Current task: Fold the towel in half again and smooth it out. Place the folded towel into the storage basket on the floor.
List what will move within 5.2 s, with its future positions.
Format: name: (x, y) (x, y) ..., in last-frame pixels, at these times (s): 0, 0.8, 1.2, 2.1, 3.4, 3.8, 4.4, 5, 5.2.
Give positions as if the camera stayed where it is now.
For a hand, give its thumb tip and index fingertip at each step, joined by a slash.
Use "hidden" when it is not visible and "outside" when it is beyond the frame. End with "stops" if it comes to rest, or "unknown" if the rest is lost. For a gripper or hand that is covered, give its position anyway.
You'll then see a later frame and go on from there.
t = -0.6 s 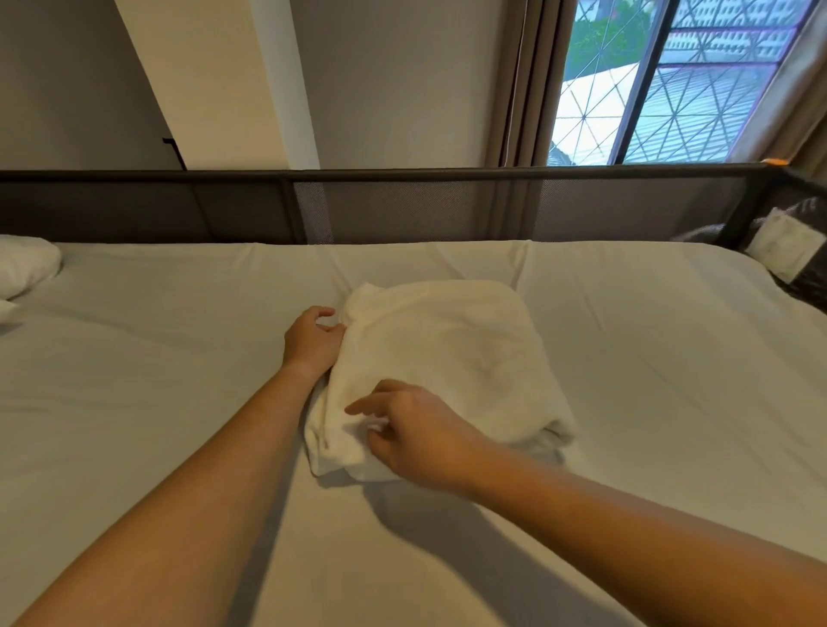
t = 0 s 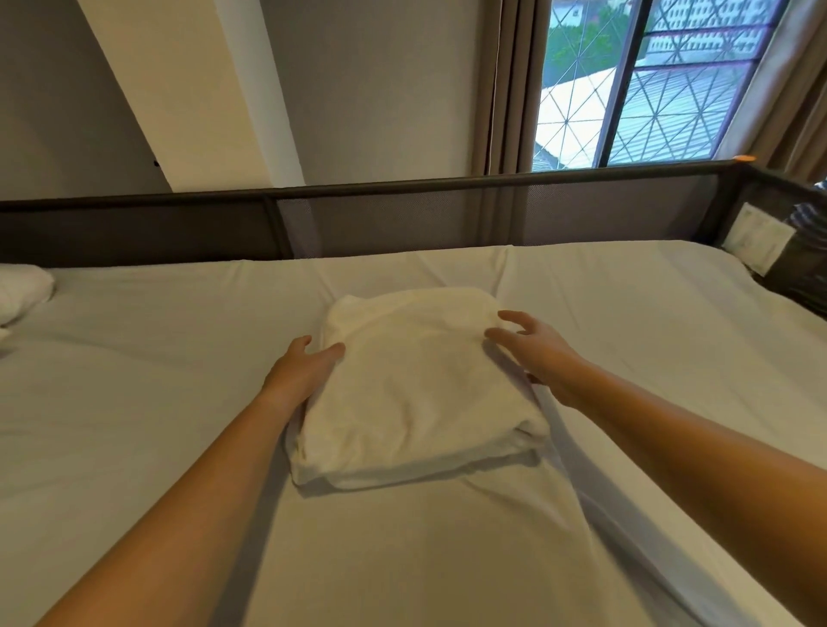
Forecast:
folded white towel: (419, 385) (417, 382) (419, 385) (433, 376) hidden hidden hidden outside outside
left hand: (343, 343)/(313, 335) (369, 364)/(340, 323) (377, 366)/(354, 335) (377, 347)/(365, 311) unknown
right hand: (486, 329)/(496, 315) (455, 340)/(467, 306) (447, 358)/(463, 321) (478, 344)/(481, 301) unknown

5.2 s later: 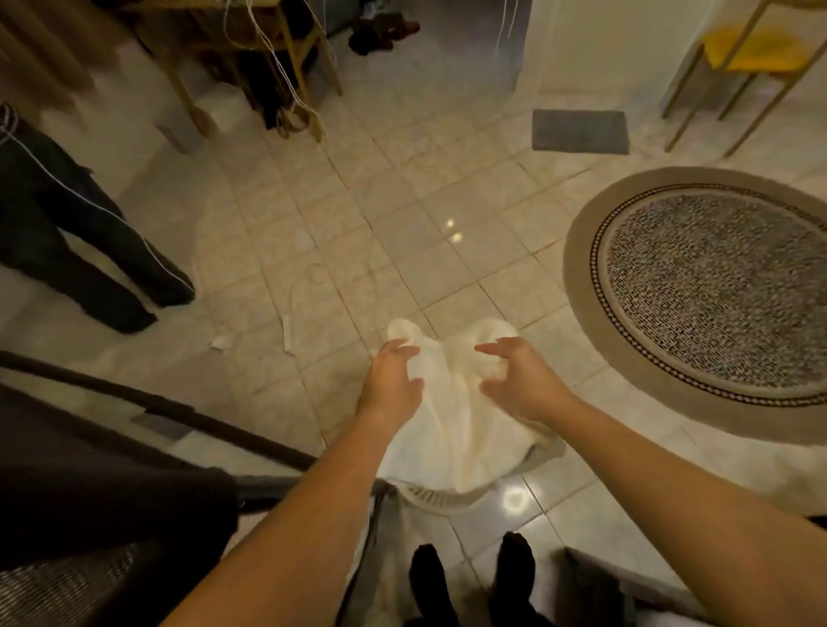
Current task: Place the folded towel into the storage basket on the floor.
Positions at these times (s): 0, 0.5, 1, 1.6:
folded white towel: (457, 408) (455, 454) (444, 456) (447, 439)
left hand: (419, 379)/(416, 349) (430, 437)/(427, 417) (425, 440)/(426, 427) (434, 436)/(429, 424)
right hand: (482, 387)/(477, 350) (468, 436)/(462, 412) (456, 443)/(453, 422) (462, 446)/(464, 422)

